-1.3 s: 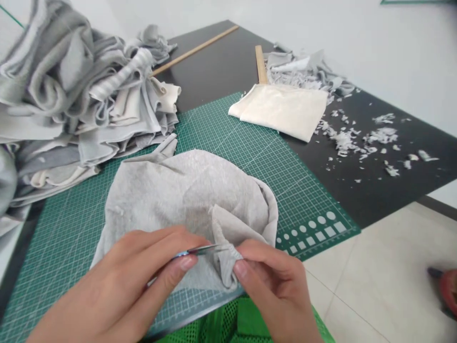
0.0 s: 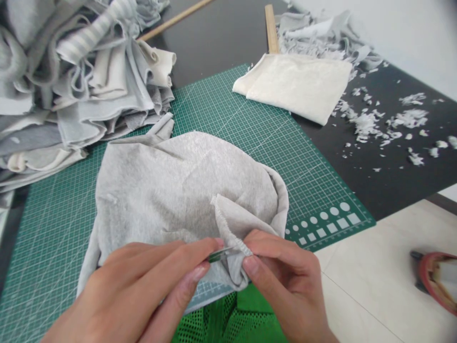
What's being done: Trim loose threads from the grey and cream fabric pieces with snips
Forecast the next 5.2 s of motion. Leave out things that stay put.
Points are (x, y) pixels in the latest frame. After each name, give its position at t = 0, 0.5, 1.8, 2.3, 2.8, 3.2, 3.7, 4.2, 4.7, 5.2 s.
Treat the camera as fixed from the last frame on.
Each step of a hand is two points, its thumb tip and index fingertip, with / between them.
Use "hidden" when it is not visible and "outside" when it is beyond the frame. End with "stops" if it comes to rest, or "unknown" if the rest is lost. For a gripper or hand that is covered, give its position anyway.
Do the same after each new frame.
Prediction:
blue-handled thread snips: (214, 255) (217, 256) (218, 259) (220, 259) (222, 260) (222, 263) (220, 265) (170, 260) (197, 258) (184, 238)
light grey fabric piece: (182, 198) (181, 198) (182, 199) (182, 200) (182, 201) (184, 202) (186, 200) (184, 201) (174, 210) (166, 208)
left hand: (194, 288)/(212, 250) (192, 294)/(215, 248) (191, 286)/(216, 256) (192, 295)/(215, 255) (194, 293)/(218, 262) (197, 274)/(222, 258) (197, 275)/(222, 261) (181, 261)/(192, 236) (229, 277)/(227, 268) (213, 249)/(208, 266)
right hand: (242, 257)/(233, 261) (242, 258)/(233, 265) (241, 259)/(232, 264) (242, 258)/(230, 258) (245, 259)/(241, 260) (250, 265)/(241, 268) (248, 264)/(240, 277) (243, 261)/(232, 260) (236, 263)/(229, 256) (222, 298)/(222, 261)

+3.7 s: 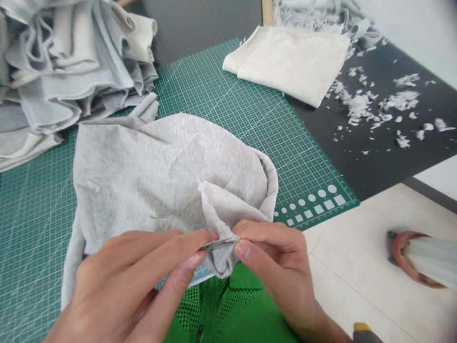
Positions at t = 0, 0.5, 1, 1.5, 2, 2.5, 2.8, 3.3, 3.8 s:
blue-handled thread snips: (207, 246) (152, 242) (182, 240) (168, 221) (153, 210) (83, 244) (43, 249) (26, 244) (9, 246)
light grey fabric piece: (168, 182) (166, 183) (155, 192) (147, 190) (143, 185) (131, 201) (127, 207) (104, 215) (105, 214)
left hand: (183, 257)/(208, 242) (165, 244)/(176, 219) (215, 257)/(214, 248) (197, 230)/(194, 248) (176, 223)/(186, 232) (137, 241)/(146, 239) (119, 234)/(137, 225) (91, 244)/(127, 233) (70, 251)/(117, 247)
right hand: (233, 243)/(224, 255) (229, 241)/(217, 240) (221, 242)/(213, 236) (206, 276)/(206, 241) (188, 259)/(184, 265) (179, 319)/(175, 338) outside (149, 335)/outside outside/(128, 312)

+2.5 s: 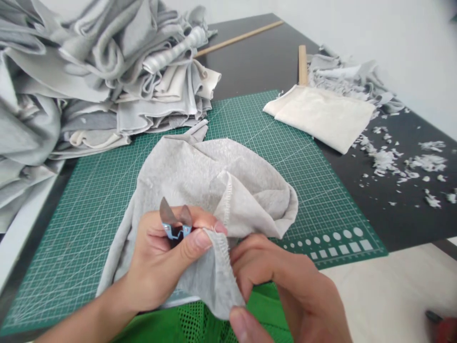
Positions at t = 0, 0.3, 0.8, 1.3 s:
blue-handled thread snips: (176, 225) (159, 221) (155, 215) (148, 214)
light grey fabric piece: (206, 202) (202, 206) (193, 208) (193, 207)
left hand: (209, 232)/(214, 233) (202, 224)/(210, 220) (196, 225)/(203, 225) (194, 225)/(191, 234)
right hand: (233, 306)/(240, 314) (203, 338)/(211, 325) (208, 313)/(206, 325) (183, 318)/(196, 288)

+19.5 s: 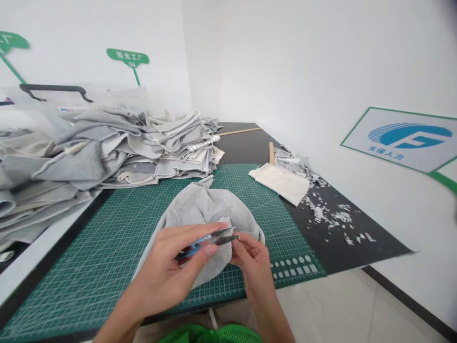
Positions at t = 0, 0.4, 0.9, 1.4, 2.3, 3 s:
blue-handled thread snips: (206, 243) (212, 247) (220, 251) (219, 250) (177, 243) (193, 240)
light grey fabric piece: (204, 219) (196, 222) (196, 222) (196, 222) (196, 222) (214, 219)
small white thread scrap: (237, 235) (255, 251) (241, 244) hidden hidden hidden
left hand: (213, 245)/(227, 229) (213, 253)/(223, 233) (213, 262)/(224, 238) (212, 261)/(222, 237) (184, 248)/(193, 231) (197, 242)/(204, 219)
right hand: (232, 238)/(230, 237) (254, 254)/(253, 241) (242, 250)/(244, 245) unknown

